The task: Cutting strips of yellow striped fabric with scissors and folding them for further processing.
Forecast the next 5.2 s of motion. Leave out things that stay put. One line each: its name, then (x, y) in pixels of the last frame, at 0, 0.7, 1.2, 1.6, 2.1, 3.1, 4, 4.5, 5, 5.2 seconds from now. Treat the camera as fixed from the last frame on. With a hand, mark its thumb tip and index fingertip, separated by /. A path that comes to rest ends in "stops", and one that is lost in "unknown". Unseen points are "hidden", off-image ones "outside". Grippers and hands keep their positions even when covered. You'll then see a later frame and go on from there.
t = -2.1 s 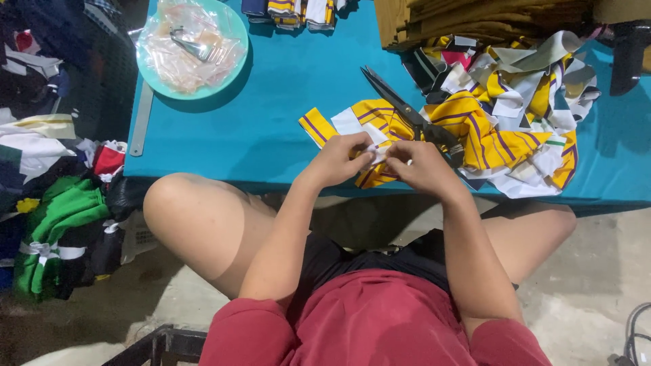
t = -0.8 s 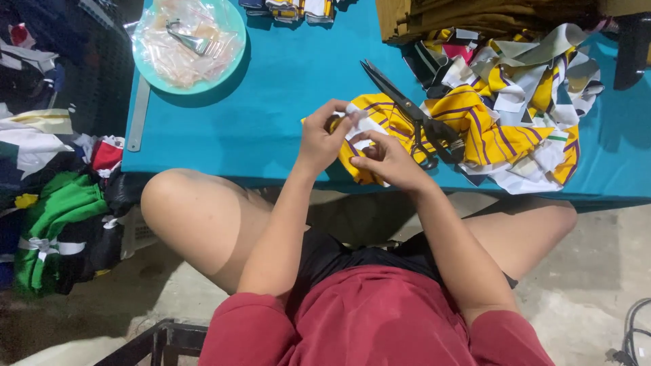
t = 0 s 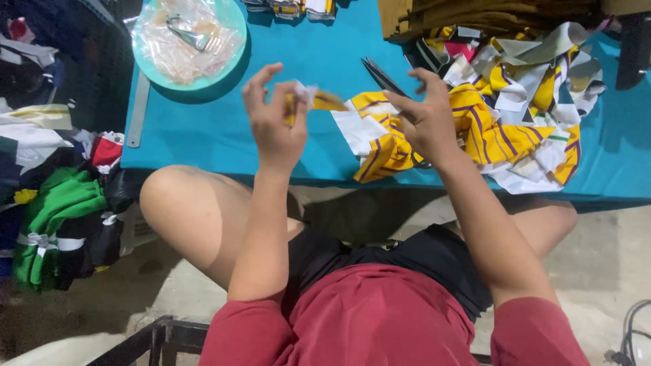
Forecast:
yellow striped fabric strip with white ends: (315, 100) (303, 141) (300, 140) (299, 138) (300, 138) (308, 134) (332, 134) (298, 137) stops
left hand: (302, 91)/(301, 90) (365, 119)/(371, 113) (374, 122)/(380, 119) (379, 126)/(379, 125) (384, 133)/(386, 127) (411, 184)/(404, 120) (333, 146)/(326, 135) (367, 131)/(359, 120) (369, 137)/(368, 115) (366, 140)/(362, 111)
right hand: (400, 107)/(385, 94) (402, 117)/(396, 104) (395, 124)/(406, 105) (376, 144)/(383, 119) (378, 152)/(387, 139) (367, 162)/(371, 164) (425, 116)/(425, 113) (385, 128)/(386, 126) (371, 137)/(372, 130) (368, 143)/(366, 135)

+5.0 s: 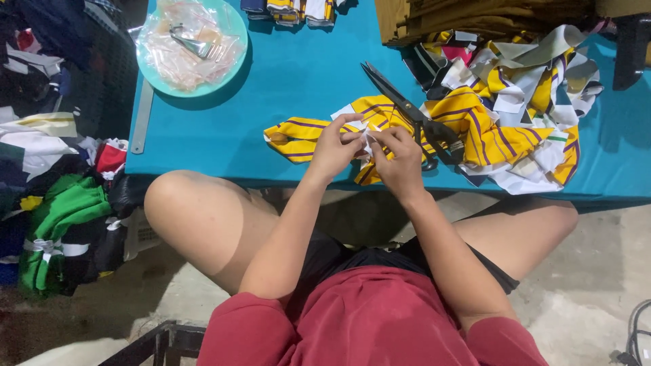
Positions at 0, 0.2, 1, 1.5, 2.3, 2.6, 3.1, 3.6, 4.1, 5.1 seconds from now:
yellow striped fabric strip with white ends: (297, 140) (297, 140) (298, 141) (301, 140) (307, 142) (348, 139) (358, 134) (365, 134) (373, 130) (383, 110)
left hand: (367, 139)/(366, 118) (365, 142)/(360, 114) (364, 145)/(366, 115) (370, 146)/(370, 113) (396, 148)/(401, 137) (247, 34)/outside (294, 67)/(253, 63) (286, 118)/(297, 76) (305, 137)/(307, 134) (293, 93)/(286, 104)
right hand: (370, 139)/(370, 132) (367, 145)/(365, 137) (372, 146)/(368, 138) (377, 153)/(370, 145) (411, 146)/(407, 143) (439, 134)/(438, 129) (450, 130)/(447, 125) (456, 125)/(453, 121) (460, 123)/(455, 121) (504, 114)/(505, 118)

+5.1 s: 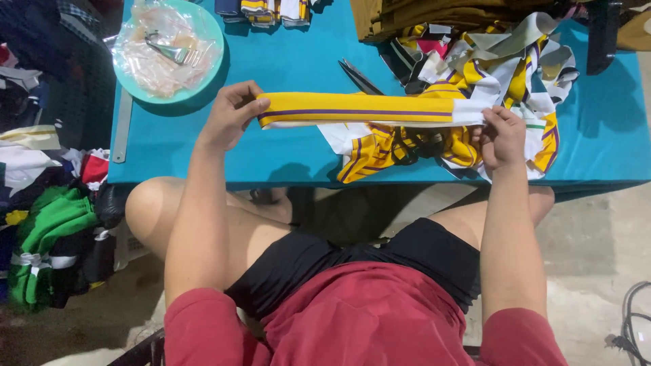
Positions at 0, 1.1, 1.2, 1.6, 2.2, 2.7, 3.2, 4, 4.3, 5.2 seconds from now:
yellow striped fabric strip with white ends: (366, 109) (354, 142) (358, 137) (361, 124) (359, 110) (356, 114) (353, 117) (358, 109) (357, 95) (351, 125)
left hand: (273, 96)/(268, 108) (290, 118)/(284, 115) (292, 120)/(286, 117) (283, 117)/(277, 114) (268, 104)/(266, 102) (247, 97)/(249, 91) (244, 100)/(245, 97) (247, 89)/(248, 90) (240, 77)/(238, 69) (249, 104)/(248, 95)
right hand: (487, 107)/(488, 110) (438, 169)/(435, 166) (437, 132)/(433, 141) (453, 104)/(451, 108) (473, 108)/(469, 108) (461, 116)/(460, 113) (457, 120)/(452, 111) (475, 116)/(479, 108) (476, 112)/(479, 103) (457, 120)/(458, 114)

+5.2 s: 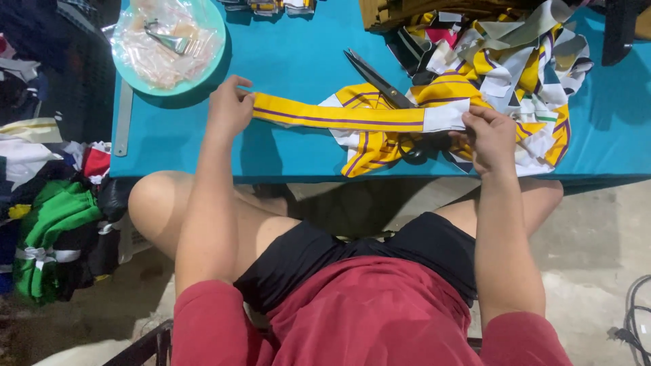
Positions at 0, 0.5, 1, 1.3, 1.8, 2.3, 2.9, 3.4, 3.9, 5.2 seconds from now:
yellow striped fabric strip with white ends: (356, 118) (363, 119) (327, 97) (337, 125) (352, 125) (352, 125) (356, 132) (355, 138) (364, 124) (376, 113)
left hand: (251, 97)/(250, 86) (262, 111)/(260, 116) (215, 58)/(211, 57) (318, 93)/(318, 90) (353, 118)/(352, 115) (349, 117)/(348, 113) (352, 127)/(359, 118) (355, 132)/(355, 125) (355, 131)/(361, 131) (335, 105)/(337, 114)
right hand: (465, 113)/(466, 107) (463, 109)/(462, 105) (438, 95)/(436, 88) (377, 113)/(375, 107) (354, 120)/(349, 115) (355, 118)/(350, 114) (359, 120)/(354, 117) (355, 120)/(351, 120) (377, 112)/(369, 113) (425, 98)/(416, 100)

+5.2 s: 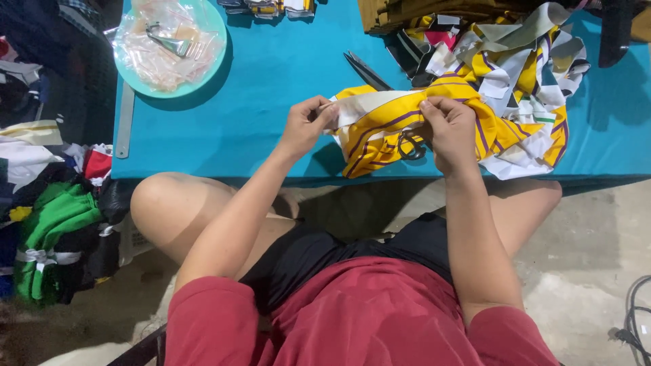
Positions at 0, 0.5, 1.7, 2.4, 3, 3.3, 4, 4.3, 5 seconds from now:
yellow striped fabric strip with white ends: (376, 114) (380, 131) (368, 127) (376, 132) (376, 131) (377, 128) (384, 129) (387, 136) (378, 143)
left hand: (336, 106)/(338, 116) (371, 145)/(376, 131) (356, 124)/(354, 124) (360, 142)/(361, 137) (343, 143)/(334, 147) (343, 132)/(340, 129) (342, 131)/(344, 135) (362, 150)/(363, 141) (374, 170)/(369, 173)
right hand: (425, 99)/(416, 101) (389, 110)/(382, 113) (404, 101)/(397, 101) (419, 98)/(409, 99) (423, 101)/(415, 101) (434, 98)/(425, 98) (434, 97)/(425, 99) (407, 112)/(397, 117) (394, 109)/(384, 111)

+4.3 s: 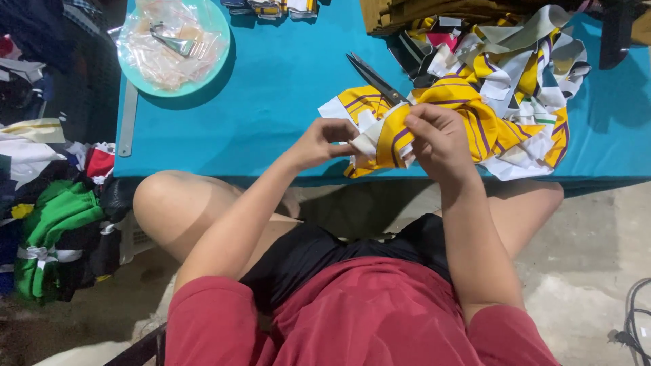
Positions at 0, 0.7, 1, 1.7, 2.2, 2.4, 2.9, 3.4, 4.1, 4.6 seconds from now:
yellow striped fabric strip with white ends: (389, 136) (379, 143) (381, 149) (381, 145) (403, 149) (398, 128) (376, 139) (347, 137) (344, 109) (355, 112)
left hand: (364, 150)/(364, 141) (375, 170)/(370, 172) (353, 147)/(364, 159) (375, 163)/(380, 167) (388, 154)/(398, 158) (368, 128)/(383, 131) (382, 136)/(375, 129) (317, 116)/(320, 106) (259, 78)/(262, 68) (268, 106)/(264, 93)
right hand: (408, 112)/(398, 118) (396, 109)/(386, 112) (403, 109)/(391, 114) (398, 112)/(389, 114) (454, 91)/(436, 94) (460, 88)/(453, 88) (378, 126)/(378, 125) (425, 108)/(424, 106) (522, 105)/(518, 106) (481, 112)/(488, 115)

